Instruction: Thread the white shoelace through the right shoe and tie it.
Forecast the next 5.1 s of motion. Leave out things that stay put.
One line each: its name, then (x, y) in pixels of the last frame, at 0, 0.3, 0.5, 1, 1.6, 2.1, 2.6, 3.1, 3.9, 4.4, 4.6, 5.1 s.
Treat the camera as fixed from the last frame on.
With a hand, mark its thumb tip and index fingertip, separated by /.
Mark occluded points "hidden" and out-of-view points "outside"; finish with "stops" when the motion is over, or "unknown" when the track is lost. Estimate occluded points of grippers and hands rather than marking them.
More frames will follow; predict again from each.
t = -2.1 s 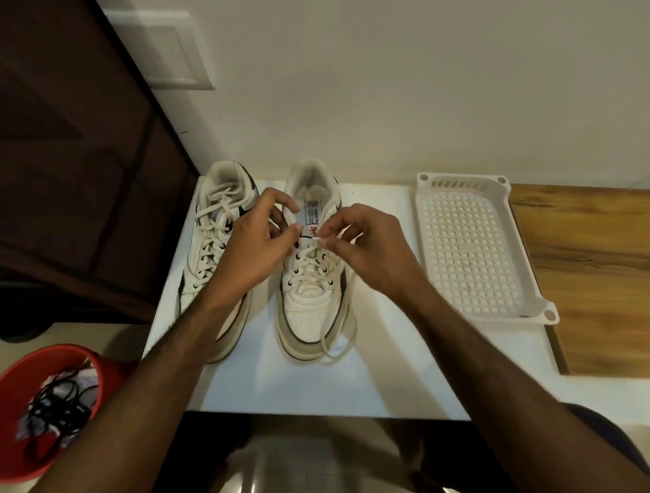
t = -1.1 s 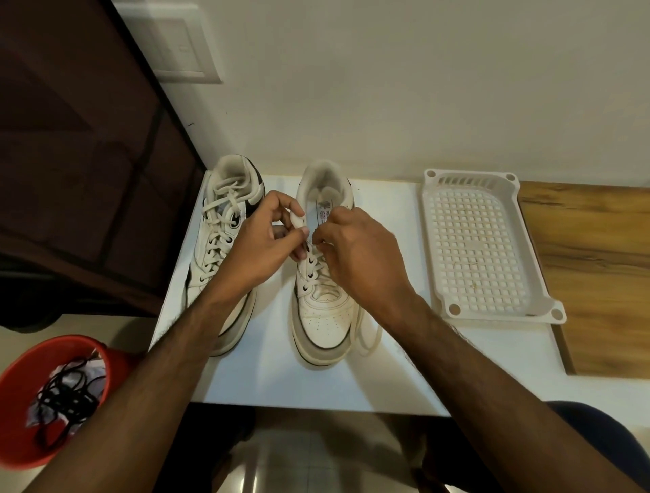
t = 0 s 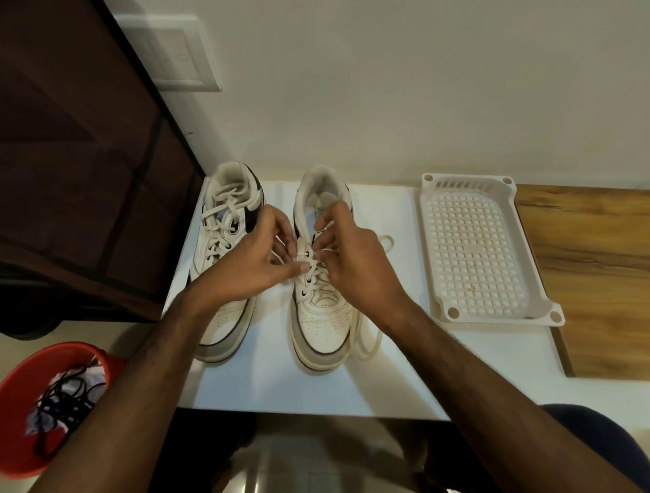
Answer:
white shoelace: (318, 269) (317, 266) (318, 265) (318, 267) (317, 263) (315, 258) (320, 267) (314, 257) (312, 261) (305, 251) (303, 250) (321, 261)
left hand: (309, 262)/(293, 234) (308, 253)/(300, 259) (301, 238)/(301, 248) (316, 256)/(301, 256) (315, 244)/(295, 245) (255, 193)/(257, 214) (320, 257)/(299, 241) (240, 188)/(236, 202) (299, 251)/(294, 256) (266, 229)/(291, 201) (259, 198)/(292, 193) (303, 245)/(313, 239)
right hand: (326, 255)/(319, 231) (327, 256)/(323, 229) (327, 256)/(322, 229) (329, 250)/(321, 226) (333, 252)/(321, 230) (332, 253)/(321, 233) (329, 252)/(321, 232) (332, 252)/(321, 234) (319, 262)/(315, 238) (361, 226)/(346, 216) (367, 222)/(350, 212) (324, 236)/(325, 230)

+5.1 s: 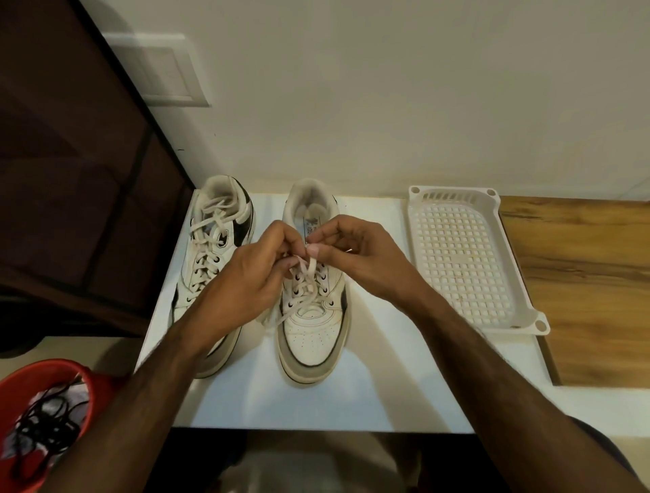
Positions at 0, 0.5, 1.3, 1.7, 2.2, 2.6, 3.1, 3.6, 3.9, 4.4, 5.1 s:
white shoelace: (308, 274) (310, 276) (307, 266) (310, 277) (292, 284) (305, 283) (306, 288) (310, 290) (310, 293) (310, 295) (305, 289)
left hand: (291, 258)/(300, 253) (293, 254)/(310, 237) (251, 207)/(267, 198) (272, 226)/(277, 219) (285, 220)/(258, 199) (308, 239)/(295, 228) (301, 237)/(302, 234) (312, 248)/(309, 242) (320, 245)/(319, 245) (315, 249)/(316, 250) (291, 254)/(327, 225)
right hand: (311, 249)/(312, 243) (324, 249)/(307, 236) (318, 241)/(306, 245) (326, 233)/(318, 251) (295, 275)/(282, 275) (314, 252)/(306, 247) (339, 221)/(346, 222) (343, 235)/(339, 252) (349, 241)/(341, 253) (333, 236)/(337, 257) (331, 254)/(330, 248)

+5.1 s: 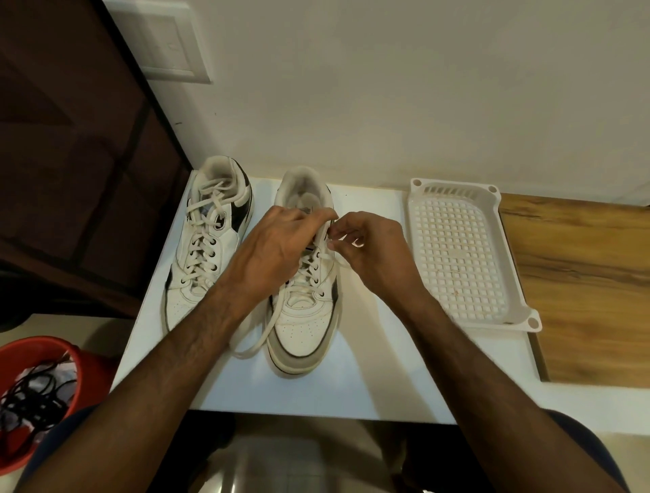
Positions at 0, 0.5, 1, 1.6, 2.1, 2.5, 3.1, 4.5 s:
white sneaker: (304, 280) (302, 278) (303, 279) (302, 280) (302, 280) (302, 280) (302, 279) (299, 300)
white shoelace: (304, 276) (302, 274) (326, 244) (318, 251) (312, 259) (334, 243) (315, 254) (328, 268)
left hand: (291, 241)/(329, 212) (303, 232)/(335, 204) (336, 253)/(330, 221) (295, 223)/(326, 218) (286, 226)/(326, 214) (288, 223)/(328, 214) (281, 225)/(325, 213) (316, 255)/(316, 241)
right hand: (331, 242)/(330, 236) (326, 242)/(327, 237) (379, 211)/(379, 214) (365, 208)/(365, 214) (328, 239)/(337, 239) (432, 188)/(438, 193) (345, 219)/(347, 226) (357, 265)/(357, 264)

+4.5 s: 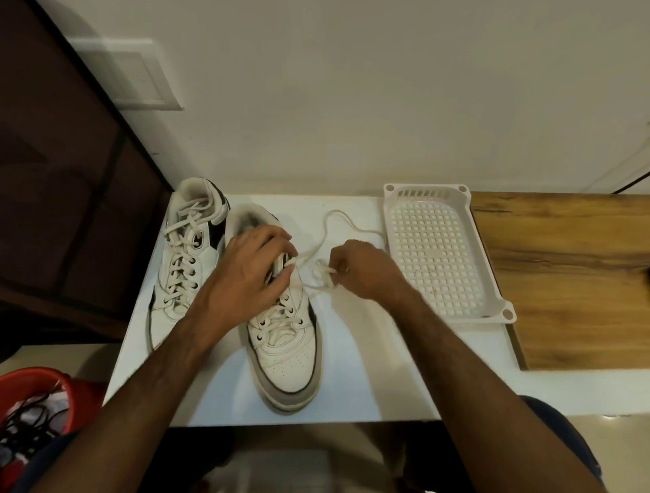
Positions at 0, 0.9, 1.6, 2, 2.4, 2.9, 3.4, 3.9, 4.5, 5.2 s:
white sneaker: (276, 310) (279, 315) (279, 315) (279, 315) (279, 315) (278, 316) (290, 322) stops
white shoelace: (308, 276) (306, 264) (285, 275) (278, 284) (276, 290) (276, 295) (282, 304) (283, 305) (282, 301) (273, 298)
left hand: (290, 265)/(291, 252) (301, 237)/(302, 240) (238, 265)/(251, 250) (254, 258)/(252, 248) (255, 253)/(255, 244) (246, 258)/(257, 256) (256, 265)/(270, 261) (257, 280)/(256, 251) (263, 284)/(258, 286) (237, 258)/(231, 269)
right hand: (335, 271)/(336, 271) (325, 233)/(329, 239) (335, 272)/(318, 242) (282, 266)/(274, 265) (275, 266)/(268, 261) (278, 274)/(271, 269) (276, 273)/(273, 271) (282, 280)/(271, 278) (281, 275)/(253, 252) (268, 279)/(260, 253)

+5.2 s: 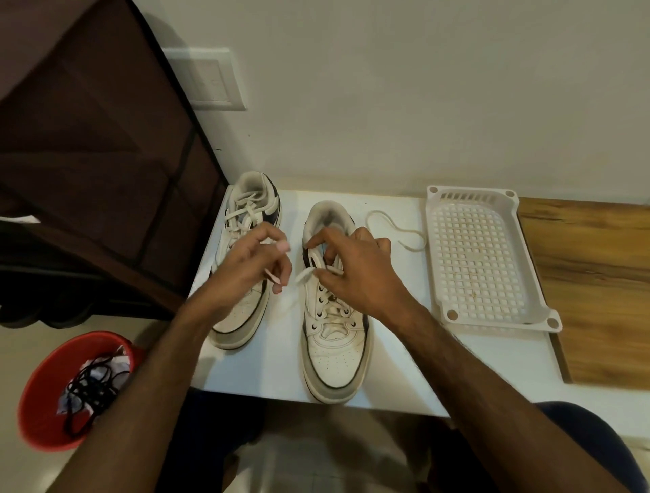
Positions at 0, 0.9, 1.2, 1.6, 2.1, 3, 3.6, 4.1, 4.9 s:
white shoelace: (320, 283) (322, 283) (322, 283) (321, 284) (323, 286) (324, 276) (329, 279) (335, 287) (335, 289)
left hand: (291, 244)/(285, 253) (308, 259)/(300, 249) (309, 260)/(287, 278) (275, 228)/(265, 243) (308, 255)/(300, 273) (316, 255)/(315, 239) (316, 250)/(318, 246) (337, 259)/(337, 253) (340, 262)/(343, 258)
right hand: (315, 266)/(310, 241) (314, 266)/(310, 240) (315, 267)/(311, 241) (318, 268)/(313, 242) (311, 270)/(308, 242) (318, 253)/(322, 248) (331, 244)/(340, 245) (353, 256)/(359, 240) (353, 265)/(361, 263)

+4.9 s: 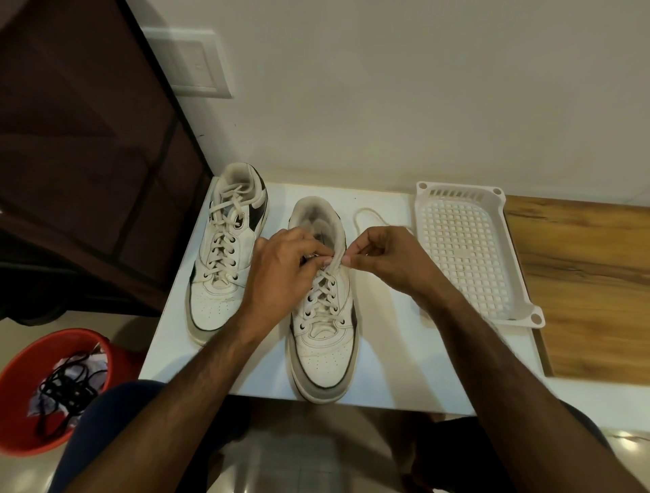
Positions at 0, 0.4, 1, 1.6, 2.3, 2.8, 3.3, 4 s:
white shoelace: (323, 285) (321, 281) (325, 292) (318, 276) (335, 258) (340, 251) (334, 257) (340, 254)
left hand: (328, 258)/(332, 254) (321, 258)/(309, 237) (308, 255)/(323, 254) (320, 250)/(317, 231) (336, 274)/(335, 233) stops
right hand: (342, 261)/(350, 258) (338, 259)/(347, 258) (339, 264)/(345, 258) (334, 257)/(341, 255) (386, 209)/(385, 211) (391, 217)/(398, 229) (340, 241)/(353, 237) (375, 212)/(380, 225)

